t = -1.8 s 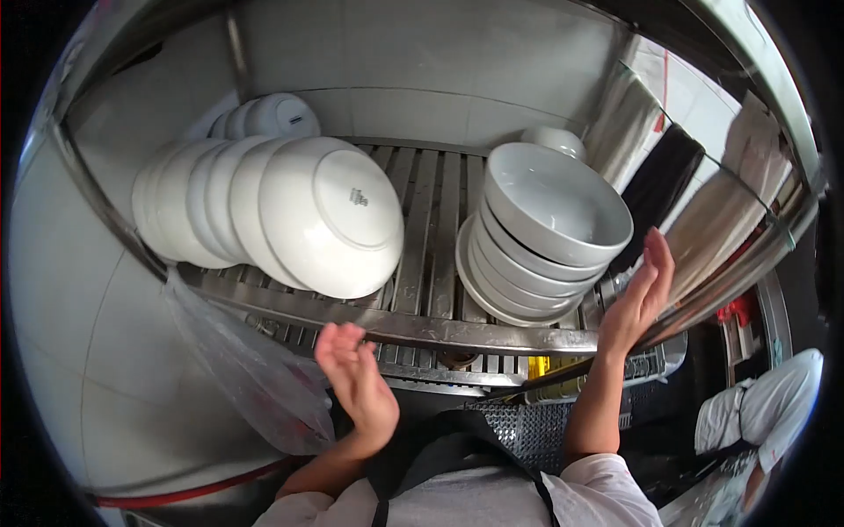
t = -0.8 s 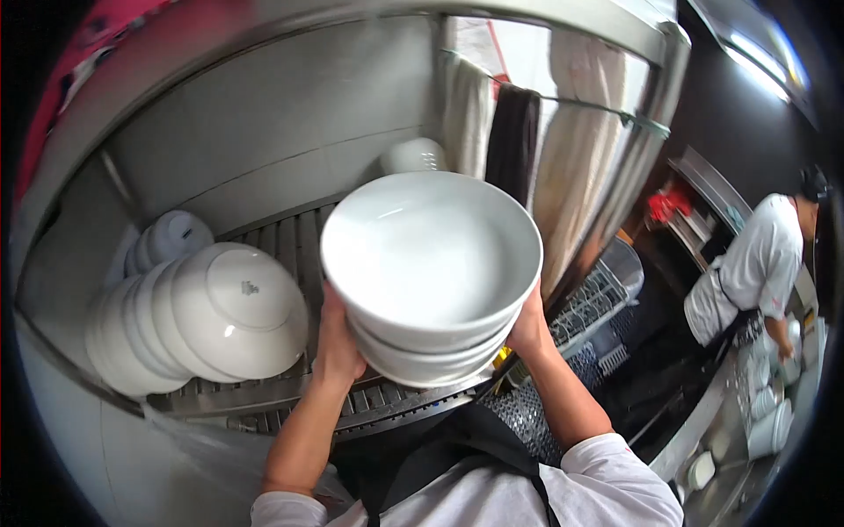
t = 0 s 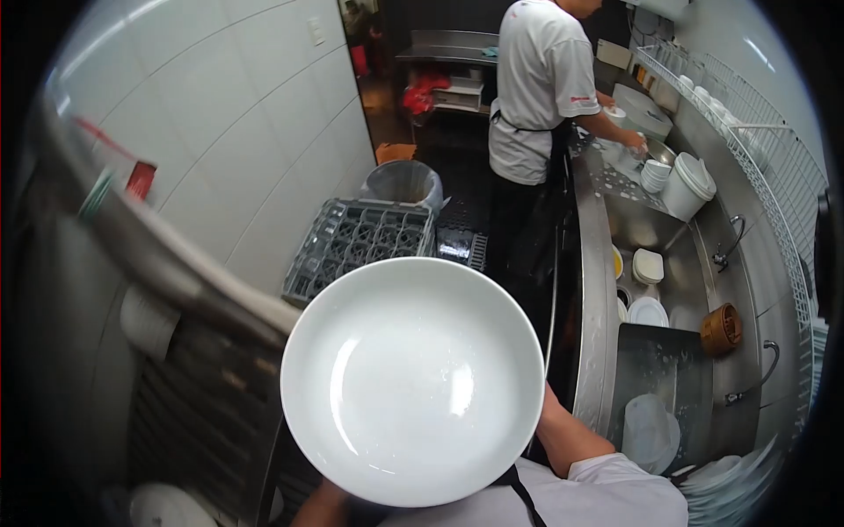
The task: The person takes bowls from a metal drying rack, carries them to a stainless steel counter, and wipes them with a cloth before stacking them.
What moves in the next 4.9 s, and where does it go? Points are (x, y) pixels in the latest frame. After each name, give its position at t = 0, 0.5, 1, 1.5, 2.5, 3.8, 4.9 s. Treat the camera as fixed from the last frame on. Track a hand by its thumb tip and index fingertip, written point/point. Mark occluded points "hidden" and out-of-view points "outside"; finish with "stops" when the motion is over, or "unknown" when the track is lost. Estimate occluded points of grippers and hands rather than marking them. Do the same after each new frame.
stack of deep white bowls: (413, 381) (459, 204) (434, 122) (453, 76) (456, 39) (470, 34) (472, 24)
left hand: (338, 382)/(355, 368) (419, 219)/(427, 225) (420, 144)/(427, 153) (436, 92)/(441, 100) (439, 47)/(442, 53) (455, 46)/(457, 50) (467, 40)/(472, 48)
right hand: (531, 343)/(473, 319) (546, 166)/(502, 173) (488, 95)/(463, 109) (490, 66)/(473, 80) (477, 49)/(474, 57) (484, 39)/(481, 46) (469, 79)/(472, 86)

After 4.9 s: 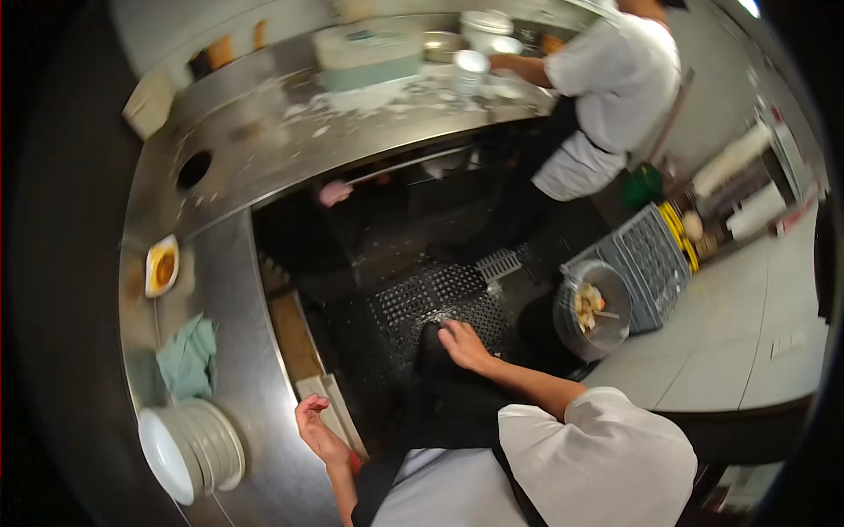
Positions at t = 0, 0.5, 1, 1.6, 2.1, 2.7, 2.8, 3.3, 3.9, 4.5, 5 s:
left hand: (305, 425)/(315, 397) (524, 303)/(508, 284) (537, 253)/(522, 245) (602, 251)/(596, 247) (620, 215)/(614, 211) (623, 188)/(615, 187) (626, 186)/(619, 185) (692, 140)/(691, 141) (730, 147)/(728, 150) (732, 149)/(733, 151) (720, 149)/(723, 150)
right hand: (441, 333)/(444, 322) (556, 341)/(555, 349) (591, 340)/(585, 346) (556, 350)/(549, 352) (599, 345)/(591, 334) (701, 231)/(687, 226) (708, 221)/(694, 217) (705, 165)/(692, 168) (707, 141)/(694, 144) (722, 125)/(725, 137) (720, 149)/(722, 149)

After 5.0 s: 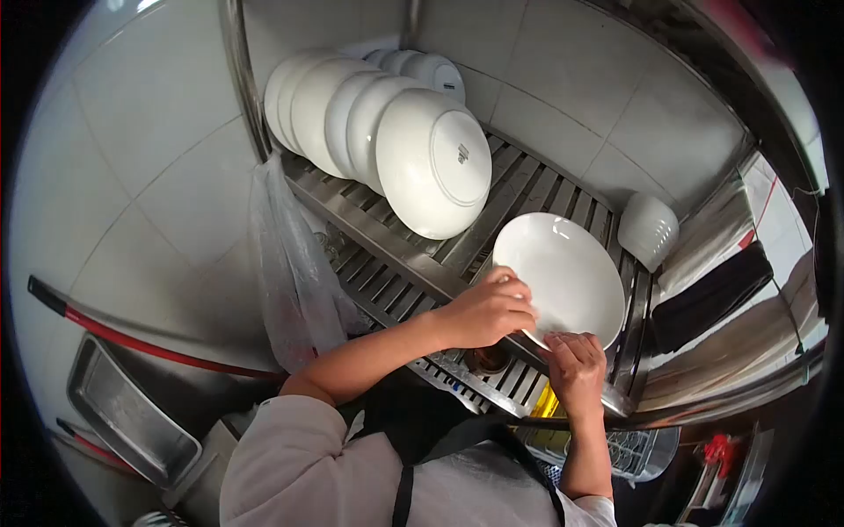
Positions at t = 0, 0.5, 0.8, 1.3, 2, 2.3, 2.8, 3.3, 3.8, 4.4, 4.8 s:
wide shallow cream bowl: (434, 163) (433, 161) (496, 165) (561, 275) stops
bluish-white bowl: hidden hidden (423, 151) (423, 151) (426, 153) (451, 146) (574, 277) (565, 285) (565, 279) hidden hidden
cream-white bowl: (373, 132) (373, 132) (373, 132) (373, 132) (373, 132) (373, 132) (373, 132) (408, 137) (543, 183) (572, 282) (569, 276)
bluish-white bowl: (344, 124) (344, 124) (344, 124) (344, 124) (344, 124) (344, 124) (344, 124) (344, 124) (344, 124) (344, 124) (382, 127)
left hand: (522, 334)/(529, 321) (426, 195)/(417, 180) (478, 224)/(476, 209) (520, 326)/(532, 319) (421, 182)/(412, 174) (440, 180)/(432, 166) (532, 321)/(538, 318) (409, 166)/(399, 161) (500, 247)/(502, 234) (371, 158)/(343, 161) (384, 143)/(368, 140)
right hand: (548, 350)/(551, 341) (530, 338)/(537, 327) (528, 338)/(574, 301) (579, 353)/(581, 343) (559, 356)/(567, 341) (543, 355)/(563, 334) (580, 348)/(586, 340) (564, 351)/(575, 343) (564, 346)/(600, 307) (569, 352)/(586, 342) (565, 345)/(580, 332)

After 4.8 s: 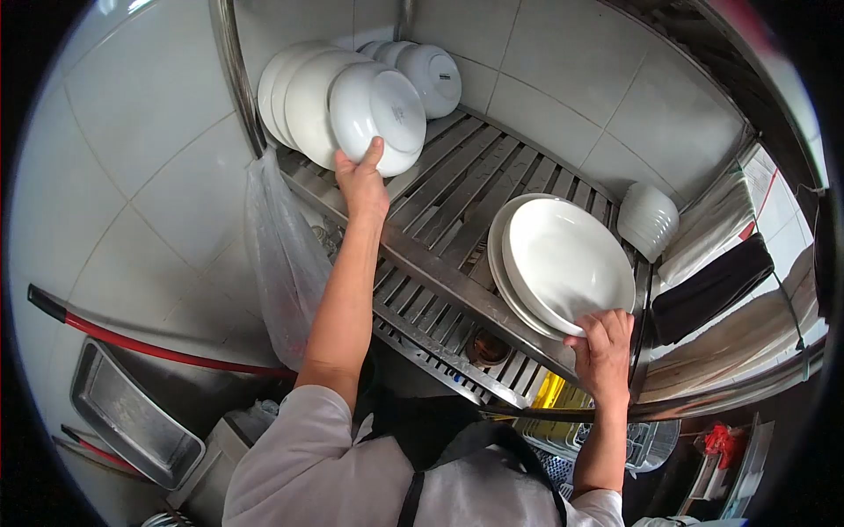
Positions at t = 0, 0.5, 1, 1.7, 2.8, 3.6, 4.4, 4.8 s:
wide shallow cream bowl: (555, 266) (555, 266) (555, 266) (564, 272) hidden hidden (733, 455) (745, 471)
bluish-white bowl: (377, 119) (554, 187) (587, 256) (577, 251) (636, 488) (719, 500) (740, 453) (750, 472)
left hand: (379, 135)/(363, 132) (512, 243)/(517, 224) (541, 303)/(550, 287) (503, 164)/(520, 176) (626, 438)/(629, 410) (727, 420)/(721, 443) (734, 414)/(732, 417) unknown
right hand: (566, 337)/(581, 324) (594, 331)/(614, 285) (617, 323)/(638, 297) (651, 301)/(625, 276) outside outside/(704, 522) (737, 475)/(740, 462) (738, 488)/(739, 476)

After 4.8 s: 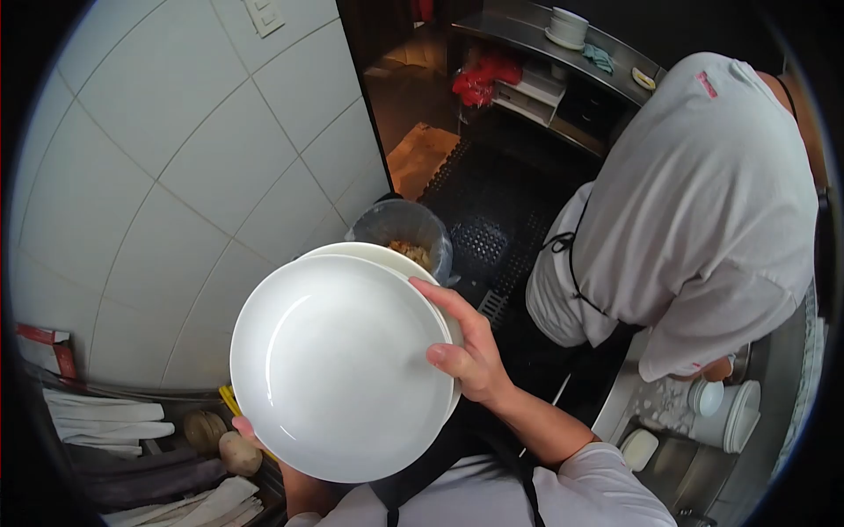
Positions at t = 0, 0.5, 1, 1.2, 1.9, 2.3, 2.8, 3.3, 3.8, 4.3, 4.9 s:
stack of deep white bowls: (567, 28) (567, 28) (567, 28) (567, 28) (567, 28) (567, 28) (567, 28) (567, 28) (567, 28) (597, 43) (605, 46)
wide shallow cream bowl: hidden hidden hidden hidden hidden hidden hidden (517, 34) (521, 35) (547, 37) (554, 37)
wide shallow cream bowl: (359, 341) (338, 191) (393, 89) (442, 55) hidden hidden hidden (516, 31) (520, 32) (548, 34) (555, 35)
bluish-white bowl: (342, 368) (331, 198) (394, 77) (446, 43) (517, 22) (517, 23) (517, 16) (515, 22) (520, 23) (549, 26) (562, 16)
right hand: (428, 352)/(413, 285) (387, 158)/(371, 141) (433, 63)/(411, 63) (476, 42)/(461, 39) (544, 23)/(544, 27) (538, 23)/(542, 31) (550, 30)/(553, 32) (593, 55)/(602, 54) (617, 59)/(617, 63) (621, 61)/(620, 65) (604, 50)/(600, 50)

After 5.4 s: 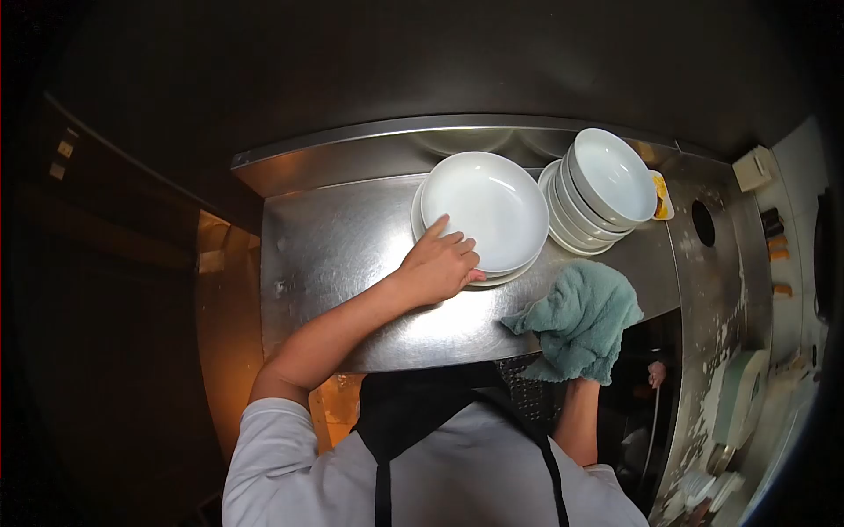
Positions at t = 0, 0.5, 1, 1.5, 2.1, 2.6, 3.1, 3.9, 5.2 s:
cream-white bowl: hidden (480, 224) (480, 224) (480, 224) (480, 224) (480, 224) (480, 224) (480, 224) (461, 185)
bluish-white bowl: (484, 212) (492, 216) (477, 174) (308, 266) (341, 312) (331, 306) (343, 298) (329, 242) (329, 242)
teal cloth: (580, 319) (589, 334) (590, 111) (422, 268) (311, 294) (368, 292) (325, 286) (567, 252) (478, 336)
left hand: (477, 276)/(470, 258) (508, 238)/(470, 233) (487, 307)/(409, 294) (348, 317)/(311, 334) (354, 376)/(340, 369) (348, 366)/(332, 368) (359, 358)/(288, 332) (431, 309)/(418, 274) (513, 300)/(518, 269)
right hand: (557, 301)/(579, 276) (585, 324)/(607, 293) (611, 130)/(549, 53) (430, 227)/(391, 226) (330, 312)/(289, 301) (361, 314)/(352, 294) (324, 311)/(306, 280) (602, 259)/(569, 224) (500, 222)/(475, 215)

